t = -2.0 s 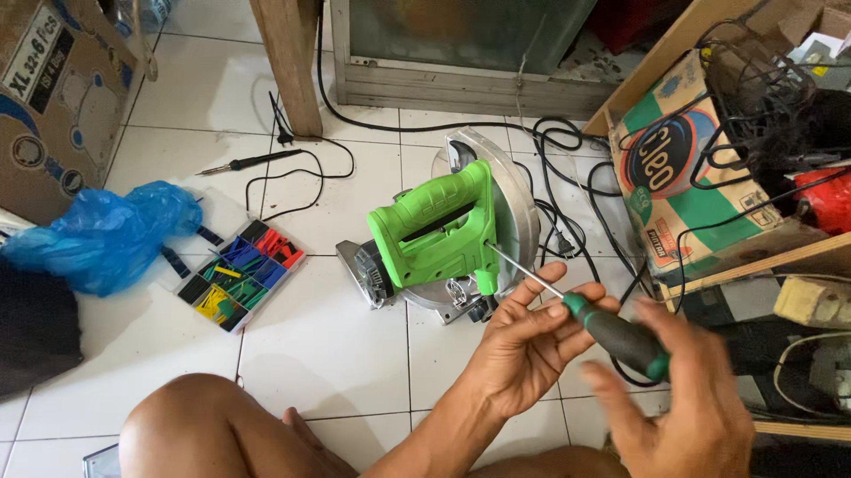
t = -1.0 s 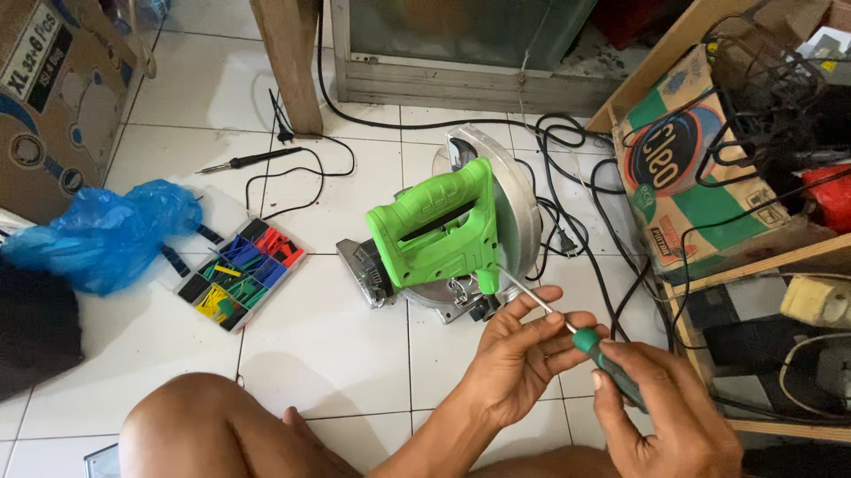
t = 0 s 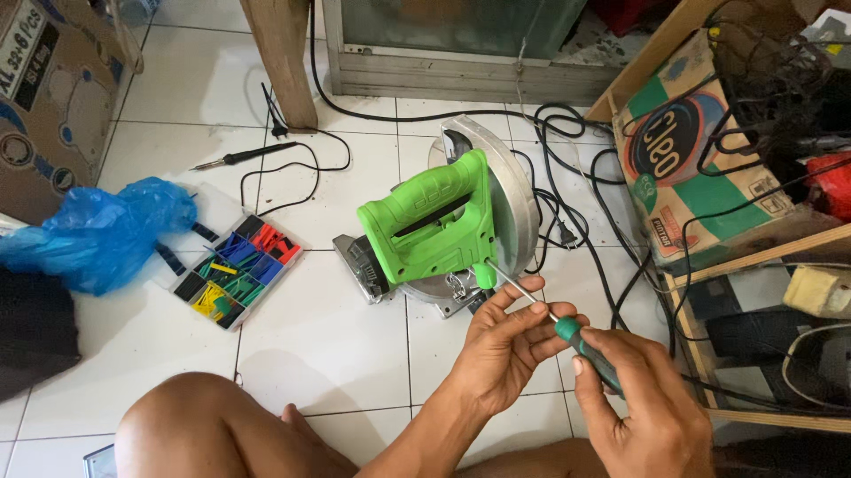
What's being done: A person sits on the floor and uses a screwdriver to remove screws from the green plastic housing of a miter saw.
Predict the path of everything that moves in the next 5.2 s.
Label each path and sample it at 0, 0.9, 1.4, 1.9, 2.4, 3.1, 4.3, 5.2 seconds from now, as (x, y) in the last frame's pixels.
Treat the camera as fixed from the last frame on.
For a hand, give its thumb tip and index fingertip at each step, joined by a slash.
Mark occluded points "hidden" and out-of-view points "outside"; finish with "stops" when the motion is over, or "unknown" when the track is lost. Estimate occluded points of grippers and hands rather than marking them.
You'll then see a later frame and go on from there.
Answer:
left hand: (546, 312)/(542, 293) (558, 326)/(572, 316) (564, 337)/(568, 321) (561, 348)/(561, 309) (563, 359)/(570, 307) (570, 351)/(575, 313) (570, 356)/(573, 309) (561, 344)/(571, 299)
right hand: (588, 361)/(588, 336) (609, 385)/(582, 373) (605, 390)/(585, 377) (583, 408)/(639, 358) (615, 390)/(623, 358) (598, 390)/(608, 355) (583, 403)/(656, 351) (609, 386)/(607, 353)

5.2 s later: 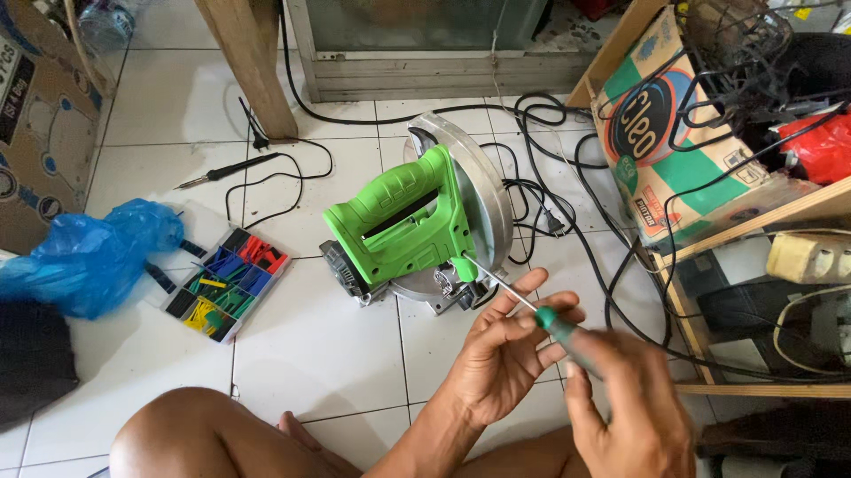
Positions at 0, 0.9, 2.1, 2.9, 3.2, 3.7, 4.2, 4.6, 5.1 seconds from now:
green and black screwdriver: (547, 319) (553, 306) (554, 289) (555, 296) (558, 294) (558, 301) (555, 301) (558, 301) (566, 302)
left hand: (536, 330)/(545, 284) (541, 313)/(542, 274) (551, 314)/(557, 272) (556, 319)/(561, 268) (555, 313)/(559, 274) (473, 306)/(458, 295) (371, 239)/(356, 224) (368, 237)/(352, 228) (361, 248)/(345, 232)
right hand: (583, 367)/(577, 335) (570, 344)/(570, 314) (601, 335)/(620, 299) (599, 338)/(605, 307) (578, 347)/(618, 304) (589, 345)/(609, 317) (592, 345)/(611, 318) (595, 343)/(614, 317) (608, 345)/(621, 320)

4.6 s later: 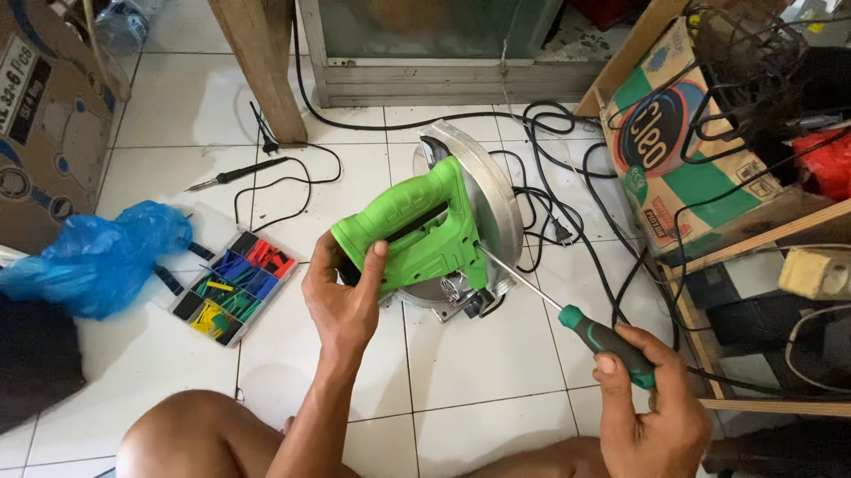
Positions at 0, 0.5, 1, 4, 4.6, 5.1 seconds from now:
green and black screwdriver: (570, 317) (579, 319) (570, 313) (571, 398) stops
green and silver miter saw: (428, 228) (429, 229) (436, 228) (445, 288) stops
left hand: (378, 249)/(362, 239) (372, 259)/(355, 242) (416, 267)/(398, 253) (513, 325)/(477, 297) (514, 323)/(478, 297) (505, 320)/(479, 296)
right hand: (608, 361)/(627, 335) (621, 364)/(635, 339) (607, 364)/(624, 337) (607, 443)/(584, 409) (604, 441)/(581, 409) (588, 428)/(581, 405)

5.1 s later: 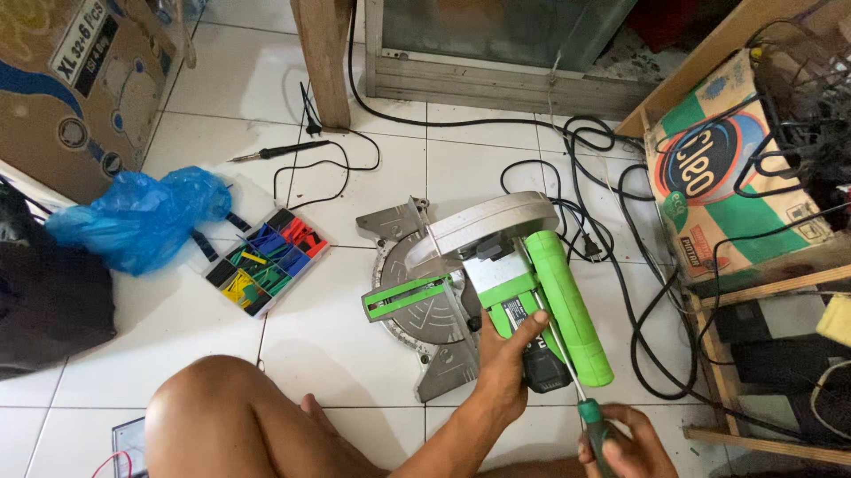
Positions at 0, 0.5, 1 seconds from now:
green and black screwdriver: (589, 412) (616, 388) (604, 393)
left hand: (546, 322)/(517, 296) (544, 314)/(516, 285) (560, 347)/(508, 332)
right hand: (608, 441)/(600, 418) (595, 393)/(627, 383) (586, 391)/(615, 397)

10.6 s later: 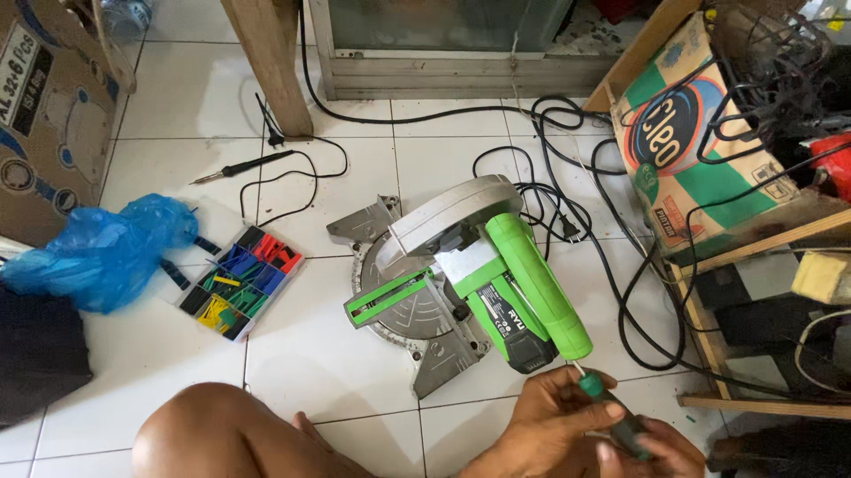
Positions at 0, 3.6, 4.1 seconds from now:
green and black screwdriver: (592, 385) (535, 405) (531, 398)
left hand: (629, 410)/(616, 383) (519, 369)/(536, 393) (519, 363)/(528, 390)

